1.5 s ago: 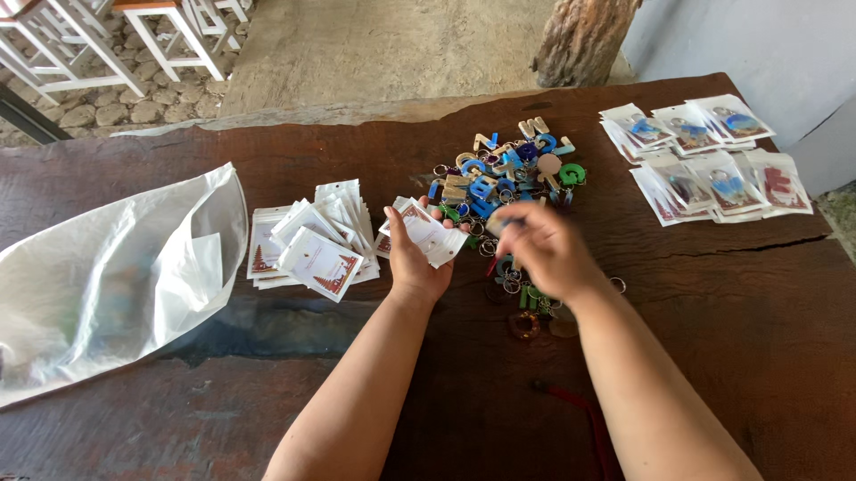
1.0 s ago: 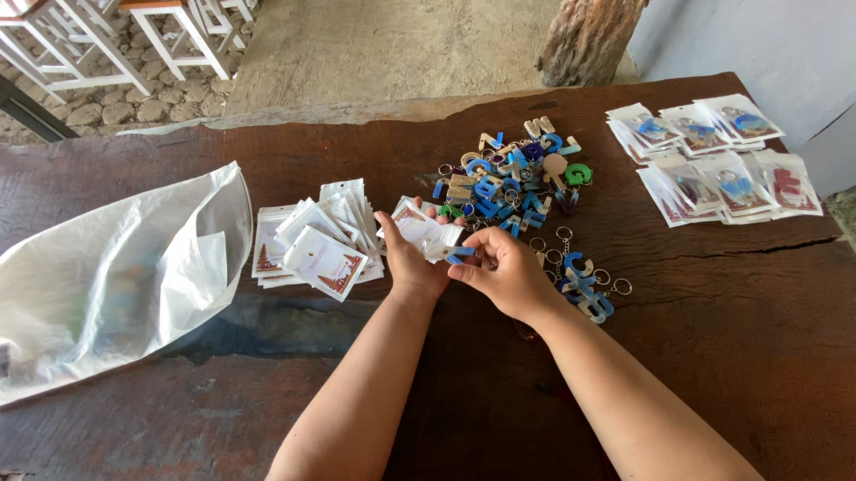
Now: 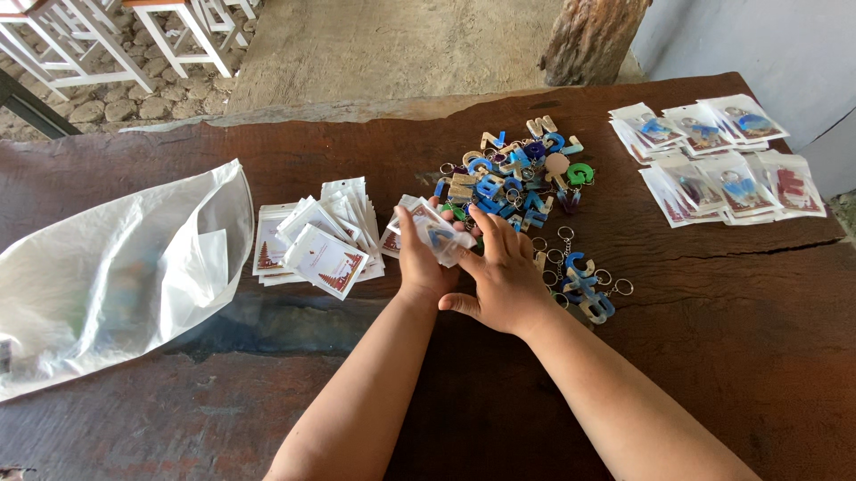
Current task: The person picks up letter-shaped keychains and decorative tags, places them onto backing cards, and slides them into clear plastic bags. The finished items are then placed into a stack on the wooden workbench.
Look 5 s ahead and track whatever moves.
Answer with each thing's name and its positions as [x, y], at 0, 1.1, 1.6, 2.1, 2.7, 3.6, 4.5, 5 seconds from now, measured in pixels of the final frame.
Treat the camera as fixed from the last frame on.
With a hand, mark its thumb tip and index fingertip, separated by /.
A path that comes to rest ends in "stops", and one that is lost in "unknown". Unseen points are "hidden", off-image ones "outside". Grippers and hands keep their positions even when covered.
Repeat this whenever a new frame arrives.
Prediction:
white printed pouch with clear front: [436, 231] [436, 232] [446, 233] [444, 230] [444, 220] [480, 243] [476, 246] [483, 245]
blue and wood letter keychain: [440, 238] [436, 231] [436, 228] [436, 225] [435, 215] [477, 250] [475, 258] [483, 256]
left hand: [394, 208]/[437, 195] [425, 208]/[442, 197] [451, 215]/[463, 203] [423, 208]/[442, 195] [430, 209]/[452, 196] [481, 230]/[473, 238] [482, 229]/[474, 235] [475, 224]/[472, 233]
right hand: [437, 304]/[444, 242] [443, 286]/[450, 237] [445, 293]/[456, 238] [454, 264]/[466, 242] [454, 263]/[470, 226] [494, 226]/[499, 222] [486, 227]/[488, 234] [492, 223]/[491, 232]

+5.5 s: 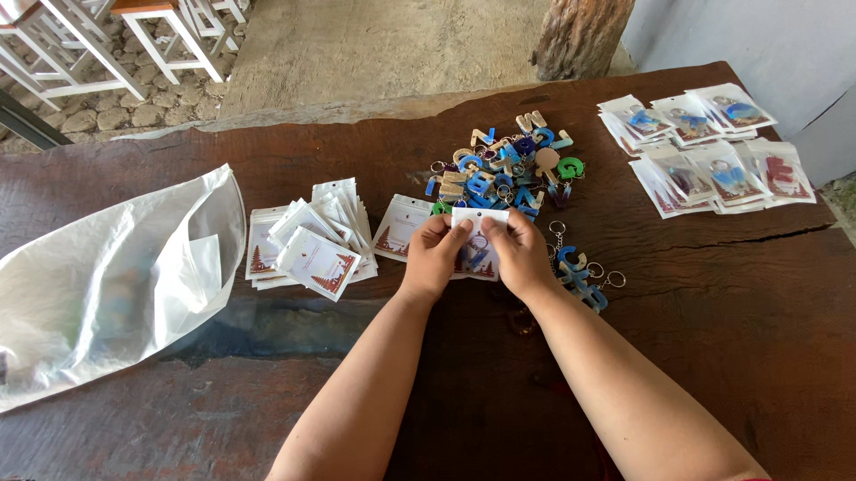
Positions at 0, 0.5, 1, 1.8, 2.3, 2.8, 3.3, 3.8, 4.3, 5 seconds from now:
white printed pouch with clear front: [477, 242] [479, 242] [478, 242] [464, 212] [471, 211] [595, 147] [797, 144] [794, 151] [784, 165] [784, 165]
blue and wood letter keychain: [476, 254] [479, 254] [478, 254] [473, 230] [479, 230] [605, 168] [799, 157] [796, 165] [783, 167] [783, 167]
white printed pouch with clear front: [401, 227] [401, 227] [401, 227] [401, 227] [401, 227] [401, 227] [401, 227] [401, 227] [401, 227] [418, 208]
left hand: [468, 223]/[464, 233] [471, 222]/[466, 234] [473, 223]/[469, 236] [445, 213]/[451, 222] [440, 213]/[442, 227] [470, 224]/[472, 208] [501, 249]/[506, 238] [503, 256]/[510, 248] [469, 240]/[468, 228] [414, 234]/[409, 194]
right hand: [480, 220]/[484, 236] [481, 221]/[484, 233] [481, 228]/[481, 234] [454, 255]/[483, 226] [471, 254]/[486, 227] [581, 195]/[604, 174] [769, 173]/[798, 168] [771, 163]/[796, 172] [556, 200]/[567, 193] [460, 248]/[464, 241]

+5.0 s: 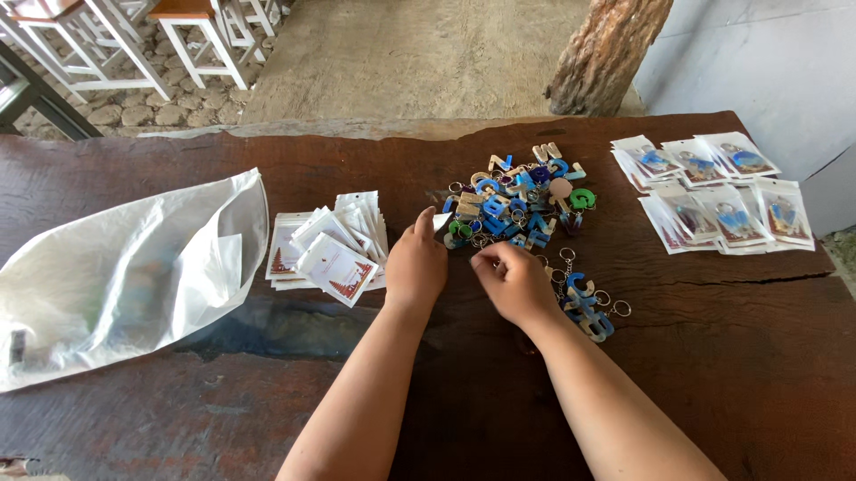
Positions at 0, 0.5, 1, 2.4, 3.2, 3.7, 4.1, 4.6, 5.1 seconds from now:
white printed pouch with clear front: [436, 223] [477, 226] [496, 230] [493, 224] [486, 229] [489, 223] [476, 229] [480, 234] [484, 224]
left hand: [429, 248]/[428, 209] [474, 252]/[486, 252] [500, 255]/[490, 246] [482, 250]/[480, 253] [474, 259]/[466, 267] [482, 252]/[481, 254] [477, 253]/[474, 261] [472, 258]/[462, 265] [482, 250]/[471, 259]
right hand: [474, 264]/[478, 258] [501, 240]/[500, 244] [486, 250]/[486, 259] [486, 258]/[494, 253] [491, 276]/[494, 269] [490, 258]/[492, 250] [494, 254]/[490, 253] [494, 259]/[497, 258] [490, 256]/[491, 252]

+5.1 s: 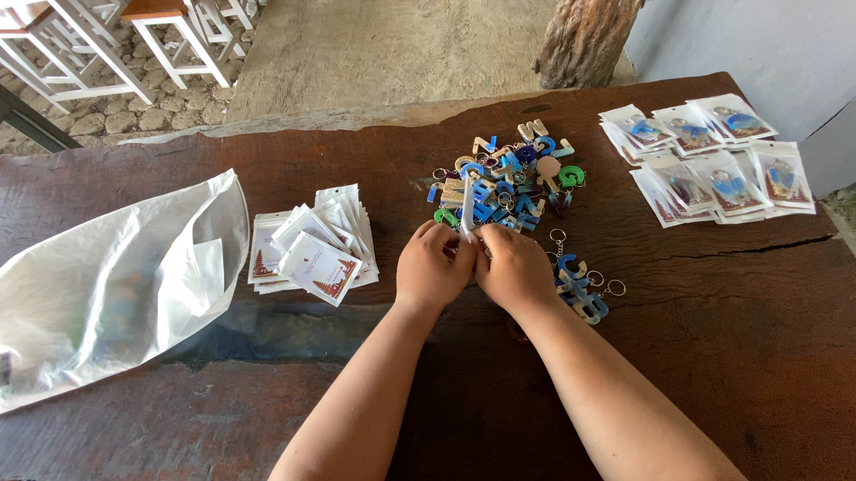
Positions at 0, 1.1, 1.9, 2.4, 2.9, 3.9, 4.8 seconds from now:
white printed pouch with clear front: [467, 211] [426, 235] [422, 236] [427, 236] [427, 235] [421, 236] [414, 235]
wooden letter H keychain: hidden [529, 256] [529, 256] [529, 256] [529, 256] [524, 253] [475, 240]
left hand: [466, 238]/[456, 248] [390, 210]/[421, 192] [371, 225]/[409, 193] [377, 225]/[421, 195] [406, 218]/[431, 199] [419, 215]/[426, 201] [397, 213]/[413, 199]
right hand: [475, 244]/[476, 239] [448, 259]/[452, 271] [448, 250]/[444, 265] [451, 250]/[455, 255] [453, 249]/[463, 255] [525, 235]/[547, 255] [471, 256]/[474, 228]

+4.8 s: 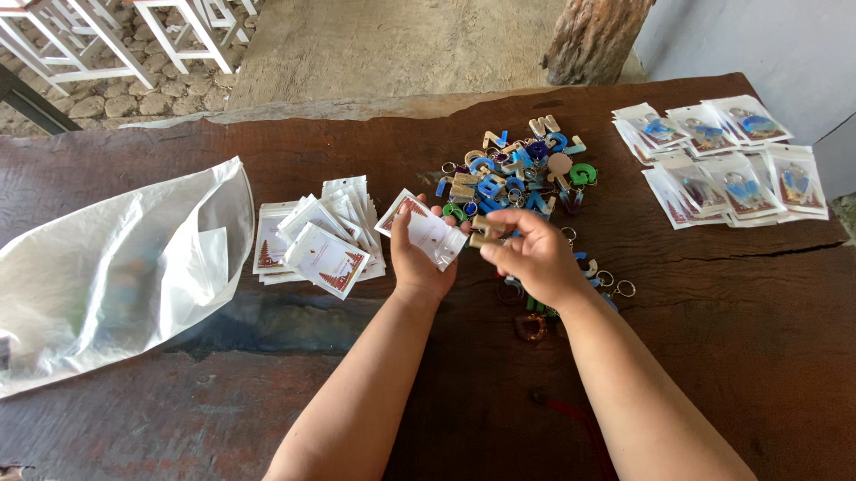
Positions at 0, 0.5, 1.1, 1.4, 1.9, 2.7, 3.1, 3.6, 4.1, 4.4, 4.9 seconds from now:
white printed pouch with clear front: [423, 230] [422, 230] [424, 232] [427, 234] [420, 231] [440, 234] [432, 231] [436, 230] [444, 229] [451, 220] [495, 214]
wooden letter H keychain: [487, 237] [465, 254] [458, 245] [453, 247] [433, 242] [441, 234] [429, 225] [427, 223] [433, 218] [437, 213] [482, 225]
left hand: [406, 207]/[423, 193] [391, 211]/[421, 197] [392, 214]/[422, 197] [392, 215]/[425, 200] [382, 214]/[417, 197] [441, 220]/[453, 204] [418, 212]/[434, 197] [431, 214]/[440, 196] [444, 219]/[456, 198] [441, 212]/[452, 204] [472, 221]/[468, 213]
right hand: [482, 253]/[485, 224] [463, 271]/[467, 243] [449, 271]/[474, 243] [444, 275]/[470, 248] [451, 275]/[447, 241] [438, 294]/[449, 234] [448, 273]/[458, 251] [440, 289]/[452, 227] [444, 287]/[453, 229] [467, 248]/[476, 227] [524, 215]/[549, 201]

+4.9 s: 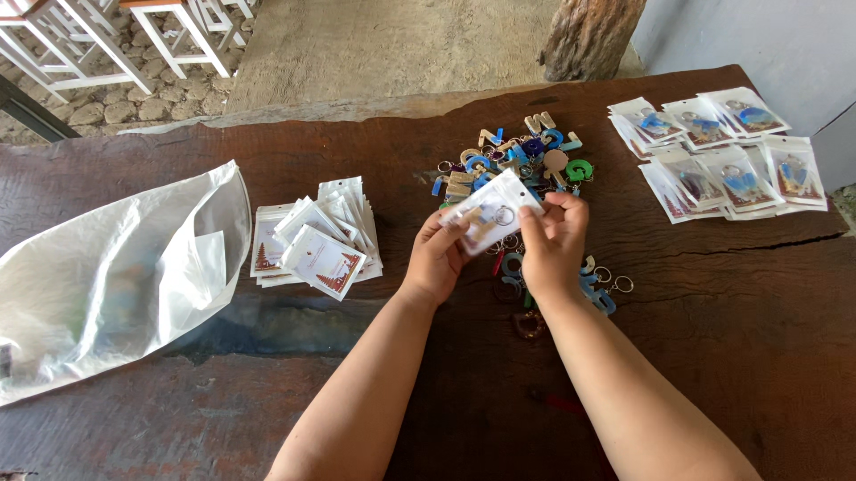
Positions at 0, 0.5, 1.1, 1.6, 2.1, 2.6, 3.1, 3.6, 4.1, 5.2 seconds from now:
white printed pouch with clear front: [490, 212] [476, 240] [477, 241] [475, 245] [484, 243] [489, 246] [492, 245] [492, 245] [485, 238] [494, 228]
wooden letter H keychain: [476, 224] [476, 256] [478, 256] [475, 263] [484, 259] [486, 263] [487, 264] [488, 263] [483, 255] [495, 248]
left hand: [467, 221]/[463, 212] [486, 228]/[478, 233] [487, 224]/[478, 231] [487, 226]/[477, 234] [480, 224]/[476, 233] [483, 231]/[478, 234] [480, 226]/[477, 232] [479, 226]/[479, 232] [476, 222]/[473, 235] [501, 235]/[492, 228]
right hand: [518, 213]/[543, 199] [489, 223]/[496, 216] [491, 228]/[491, 235] [487, 228]/[490, 236] [493, 225]/[497, 235] [486, 229]/[489, 237] [481, 231]/[490, 234] [478, 228]/[486, 241] [494, 223]/[500, 238] [510, 215]/[506, 222]

